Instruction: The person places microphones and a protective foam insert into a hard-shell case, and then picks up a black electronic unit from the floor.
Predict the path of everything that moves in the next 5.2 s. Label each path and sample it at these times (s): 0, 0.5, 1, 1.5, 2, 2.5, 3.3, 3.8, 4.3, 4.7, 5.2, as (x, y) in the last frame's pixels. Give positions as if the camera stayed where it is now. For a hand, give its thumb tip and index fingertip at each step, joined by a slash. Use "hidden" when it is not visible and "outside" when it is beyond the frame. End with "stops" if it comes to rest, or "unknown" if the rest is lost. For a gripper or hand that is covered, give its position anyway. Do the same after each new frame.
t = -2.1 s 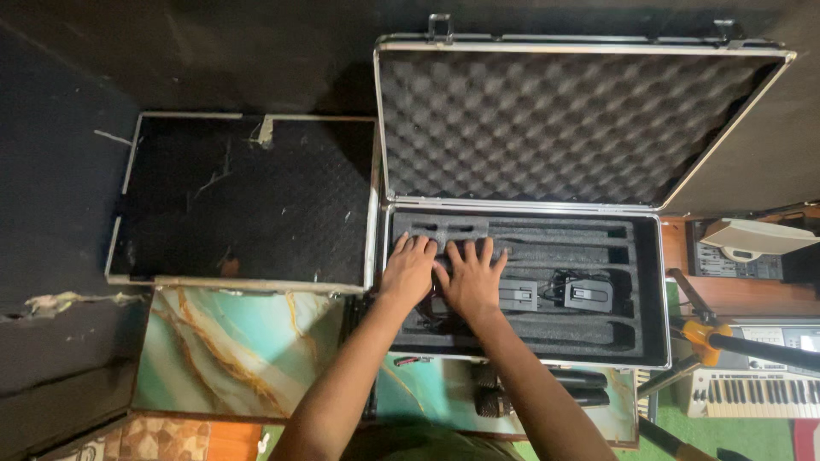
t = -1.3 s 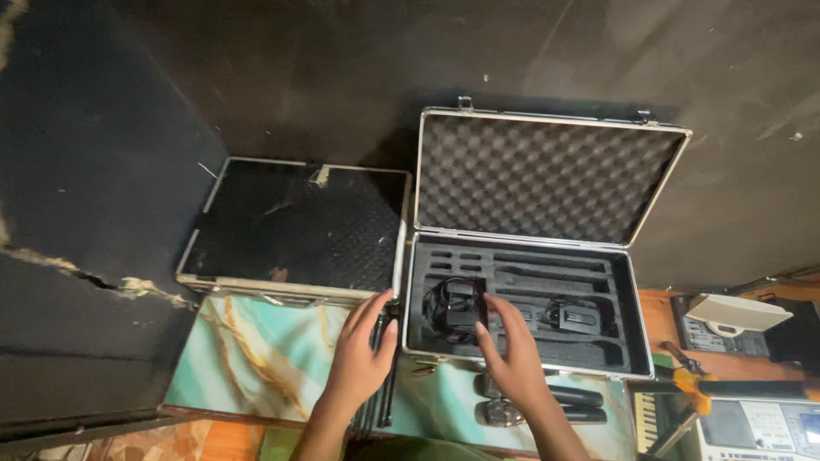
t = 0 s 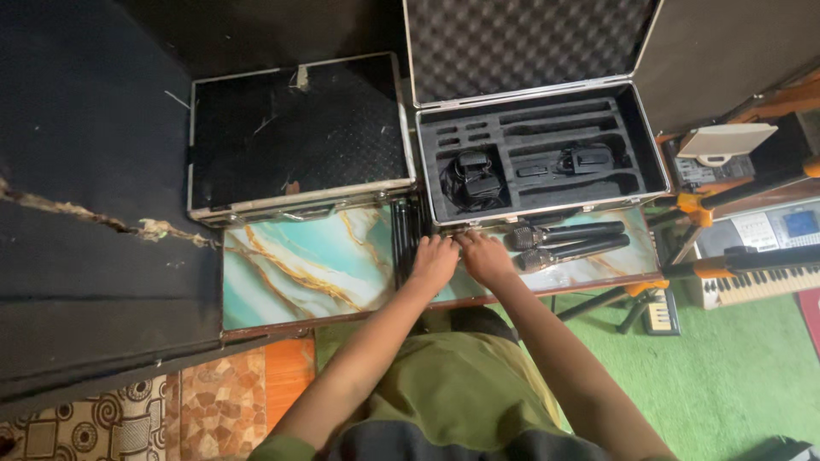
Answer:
small metal jack adapter: (447, 250) (461, 247) (467, 264) (486, 180) (469, 147) (468, 150) hidden hidden hidden hidden hidden
small gold jack adapter: (437, 252) (437, 254) (436, 257) (433, 172) (441, 154) hidden hidden hidden hidden hidden hidden
left hand: (456, 259)/(452, 250) (450, 260)/(454, 257) (435, 262)/(436, 254) (428, 174)/(431, 168) (435, 155)/(438, 151) (437, 161)/(434, 156) (444, 169)/(434, 164) (442, 169)/(437, 162) (440, 166)/(435, 164) (439, 165)/(435, 159) (435, 150)/(431, 136)
right hand: (467, 253)/(459, 237) (469, 251)/(466, 241) (475, 271)/(472, 264) (497, 186)/(491, 174) (476, 152)/(473, 142) (474, 158)/(476, 140) (450, 169)/(460, 155) (449, 170)/(457, 157) (448, 168)/(455, 154) (447, 168)/(453, 154) (460, 153)/(465, 132)

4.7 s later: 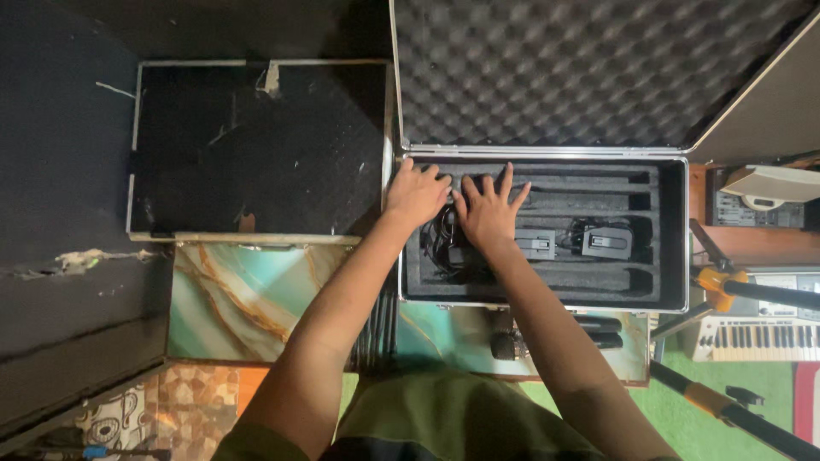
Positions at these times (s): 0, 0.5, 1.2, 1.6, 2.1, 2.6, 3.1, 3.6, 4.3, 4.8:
black handheld microphone: (538, 344) (538, 344) (538, 344) (538, 344) (538, 344) (538, 344) (538, 344) (528, 380) (551, 410) (551, 414)
left hand: (447, 196)/(445, 185) (440, 193)/(438, 175) (302, 425)/(297, 379) outside/(270, 440) outside outside (488, 452)/(486, 424) (479, 397)/(463, 374) (472, 424)/(468, 396) (466, 419)/(464, 394)
right hand: (456, 200)/(466, 182) (471, 195)/(480, 170) (469, 411)/(478, 360) outside/(453, 412) outside outside outside/(649, 446) (591, 391)/(599, 371) (638, 424)/(645, 417) (642, 438)/(640, 413)

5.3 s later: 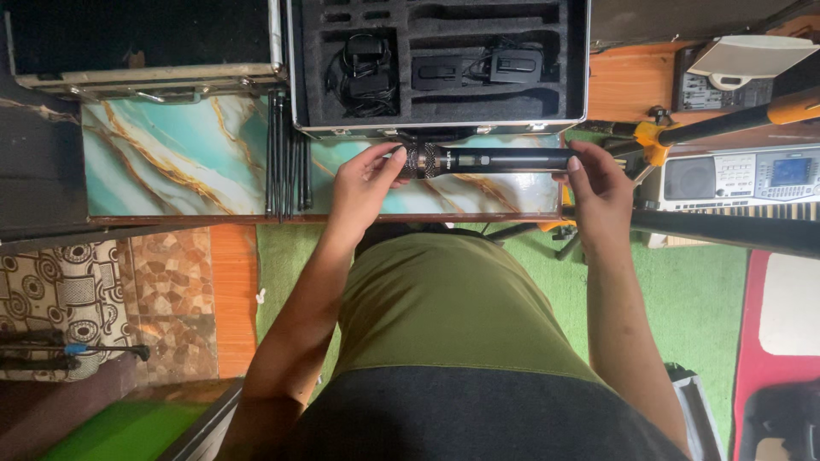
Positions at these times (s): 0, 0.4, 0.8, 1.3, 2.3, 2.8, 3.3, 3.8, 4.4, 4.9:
black handheld microphone: (487, 160) (475, 153) (471, 152) (490, 124) (490, 39) (488, 47) (489, 49) (491, 47) (491, 38) (500, 55)
left hand: (401, 153)/(402, 144) (462, 162)/(378, 121) (425, 144)/(389, 125) (424, 142)/(413, 120) (433, 47)/(419, 29) (437, 54)/(423, 33) (441, 53)/(432, 32) (442, 50)/(431, 44) (439, 46)/(434, 30) (437, 41)/outside
right hand: (570, 162)/(572, 144) (548, 163)/(553, 145) (543, 162)/(550, 142) (559, 131)/(568, 103) (547, 53)/(558, 24) (546, 59)/(552, 36) (548, 56)/(549, 47) (535, 56)/(545, 53) (525, 65)/(546, 32) (540, 66)/(562, 20)

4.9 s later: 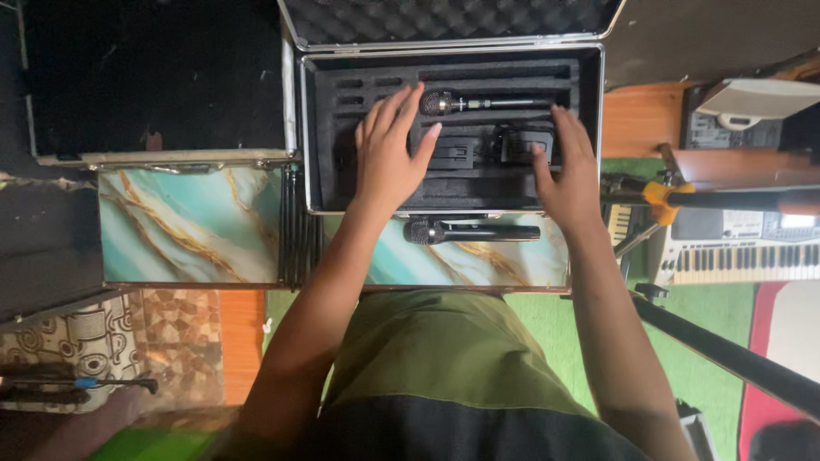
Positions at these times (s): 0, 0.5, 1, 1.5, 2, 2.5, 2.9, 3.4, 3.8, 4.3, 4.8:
black handheld microphone: (471, 232) (471, 232) (471, 232) (478, 262) (487, 287) (491, 285) (512, 227) (503, 219) stops
left hand: (436, 131)/(420, 87) (428, 280)/(417, 227) (429, 292)/(426, 271) (436, 275)/(427, 249) (442, 296)/(430, 261) (435, 300)/(430, 263) (458, 241)/(457, 207) (455, 232)/(456, 205) (458, 234)/(457, 211) (455, 229)/(448, 212) (450, 220)/(452, 205)
right hand: (538, 149)/(557, 109) (591, 277)/(602, 237) (550, 298)/(552, 278) (529, 277)/(527, 253) (536, 294)/(541, 274) (561, 298)/(565, 267) (582, 239)/(586, 211) (558, 235)/(558, 207) (557, 231)/(552, 210) (558, 223)/(557, 213) (555, 221)/(552, 216)

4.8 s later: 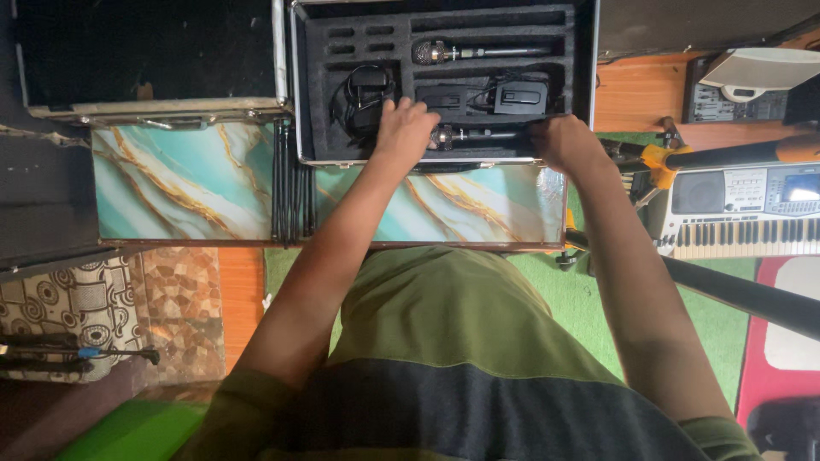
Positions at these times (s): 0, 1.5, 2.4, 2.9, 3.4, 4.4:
left hand: (430, 142)/(432, 126) (440, 134)/(431, 59) (435, 153)/(436, 57) (421, 173)/(403, 107) (271, 323)/(230, 267) (230, 239)/(233, 220)
right hand: (536, 142)/(533, 138) (533, 148)/(527, 142) (532, 141)/(533, 141) (607, 178)/(620, 139) (520, 288)/(523, 239) (267, 233)/(271, 228)

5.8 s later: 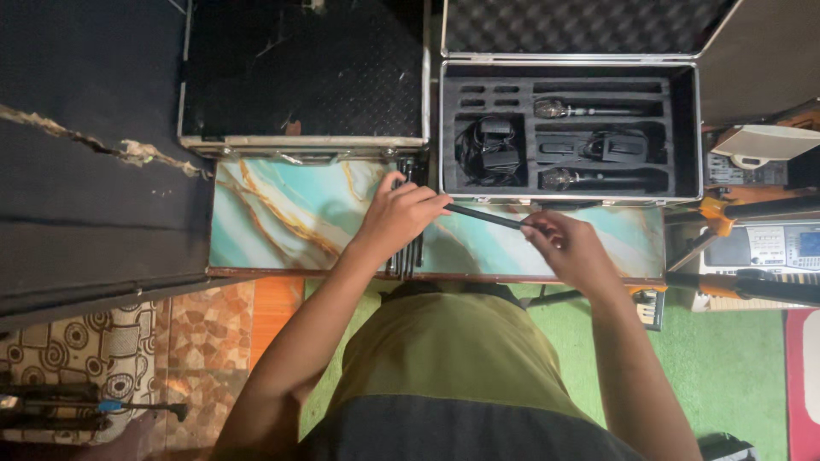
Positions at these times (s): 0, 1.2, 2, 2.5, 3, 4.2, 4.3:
thin black antenna rod: (482, 215) (602, 93) (590, 78) (594, 67) (617, 50) stops
left hand: (442, 213)/(445, 201) (558, 82)/(554, 80) (544, 71)/(542, 67) (538, 70)/(539, 65) (575, 70)/(573, 22) (431, 208)/(442, 192) (432, 210)/(444, 198)
right hand: (525, 233)/(526, 224) (672, 95)/(675, 87) (652, 76)/(652, 68) (650, 76)/(653, 57) (677, 72)/(696, 42) (444, 221)/(453, 215) (437, 229)/(448, 223)

